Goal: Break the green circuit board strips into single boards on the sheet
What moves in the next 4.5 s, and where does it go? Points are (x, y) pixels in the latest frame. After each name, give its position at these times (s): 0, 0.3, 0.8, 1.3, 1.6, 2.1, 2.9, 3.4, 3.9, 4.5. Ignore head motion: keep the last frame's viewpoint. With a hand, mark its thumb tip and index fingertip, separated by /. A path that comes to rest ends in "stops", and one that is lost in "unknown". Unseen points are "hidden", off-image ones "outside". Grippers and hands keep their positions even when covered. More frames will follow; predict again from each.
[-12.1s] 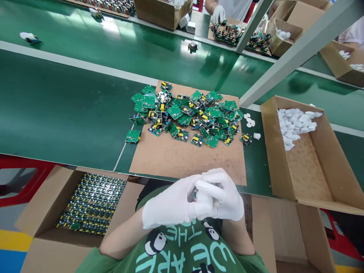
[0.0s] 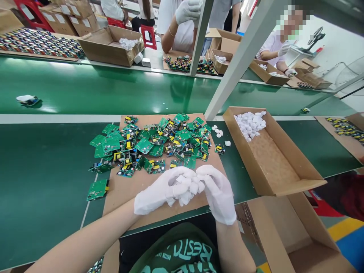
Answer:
handful of white pieces: (187, 190) (183, 187) (180, 190) (177, 183) (180, 186) (184, 185) (180, 185) (184, 186) (187, 191) (185, 194)
small white piece: hidden hidden (198, 180) (217, 169) (219, 171) stops
left hand: (192, 185)/(195, 183) (188, 180)/(192, 178) (186, 178)/(194, 178) (182, 166)/(189, 167) (189, 172)/(193, 172) (195, 181)/(192, 179) (193, 176)/(194, 179) (197, 191)/(196, 179) (196, 201)/(197, 186) (196, 185)/(196, 182)
right hand: (204, 174)/(201, 173) (204, 181)/(204, 168) (200, 183)/(199, 184) (216, 170)/(219, 166) (221, 173)/(227, 174) (188, 186)/(194, 185) (225, 183)/(228, 175) (220, 187)/(219, 174) (193, 196)/(196, 188) (197, 190)/(196, 182)

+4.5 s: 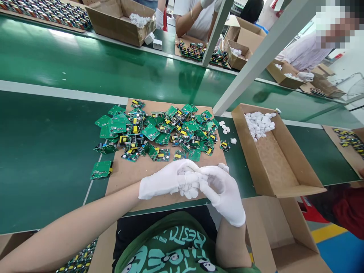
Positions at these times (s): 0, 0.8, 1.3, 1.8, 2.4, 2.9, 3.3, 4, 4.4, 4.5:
handful of white pieces: (189, 184) (186, 183) (191, 183) (188, 175) (188, 166) (188, 171) (187, 172) (183, 192) (185, 186) (184, 186)
small white piece: hidden hidden hidden hidden hidden hidden hidden (208, 178) (210, 169) (210, 169)
left hand: (203, 176)/(201, 174) (199, 169)/(196, 178) (202, 179)/(201, 171) (198, 169)/(197, 164) (198, 169)/(193, 156) (196, 164)/(193, 159) (192, 161)/(193, 160) (199, 185)/(200, 188) (201, 182)/(201, 182) (201, 182)/(200, 182)
right hand: (201, 182)/(201, 174) (217, 169)/(216, 166) (197, 178)/(196, 170) (209, 182)/(206, 179) (194, 177)/(198, 169) (198, 173)/(201, 171) (200, 174)/(201, 167) (212, 176)/(210, 173) (215, 171)/(217, 169) (234, 167)/(233, 166)

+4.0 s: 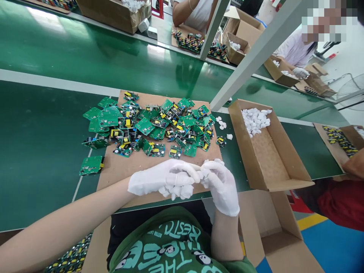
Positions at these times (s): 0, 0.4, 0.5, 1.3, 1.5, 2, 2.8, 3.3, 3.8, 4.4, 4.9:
handful of white pieces: (179, 187) (180, 181) (179, 181) (179, 180) (178, 179) (182, 167) (175, 163) (173, 183) (173, 185) (174, 175) (175, 176)
small white piece: (204, 173) (206, 163) stops
small white piece: hidden hidden hidden hidden hidden (192, 171) (193, 173) (202, 172) (200, 176) (199, 180) (199, 180)
left hand: (194, 180)/(196, 183) (196, 177)/(196, 177) (196, 177)/(196, 177) (196, 174)/(196, 176) (194, 171)/(195, 173) (187, 158)/(190, 151) (187, 148)/(186, 148) (190, 175)/(196, 176) (190, 176)/(195, 178) (186, 155)/(196, 166) (187, 162)/(194, 155)
right hand: (208, 171)/(206, 168) (211, 166)/(213, 164) (230, 162)/(228, 161) (203, 179)/(203, 166) (199, 173)/(197, 167) (191, 173)/(195, 162) (195, 180)/(202, 174) (199, 176)/(203, 171) (213, 175)/(217, 164) (202, 178)/(201, 169) (205, 168)/(204, 161)

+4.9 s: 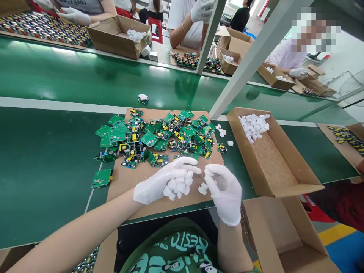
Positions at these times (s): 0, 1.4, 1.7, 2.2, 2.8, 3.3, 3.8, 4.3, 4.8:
handful of white pieces: (178, 185) (178, 185) (176, 180) (178, 178) (180, 179) (181, 174) (185, 170) (184, 174) (180, 173)
left hand: (189, 171)/(195, 163) (192, 171)/(194, 172) (190, 164)/(191, 171) (188, 164)/(188, 174) (189, 163)/(192, 172) (187, 163)/(189, 156) (189, 170)/(191, 156) (193, 172)/(192, 162) (190, 166)/(191, 162)
right hand: (206, 176)/(205, 169) (202, 186)/(201, 178) (213, 174)/(213, 167) (195, 175)/(193, 173) (201, 177)/(202, 168) (189, 191)/(189, 175) (194, 179)/(192, 168) (192, 178)/(195, 174) (204, 177)/(200, 182)

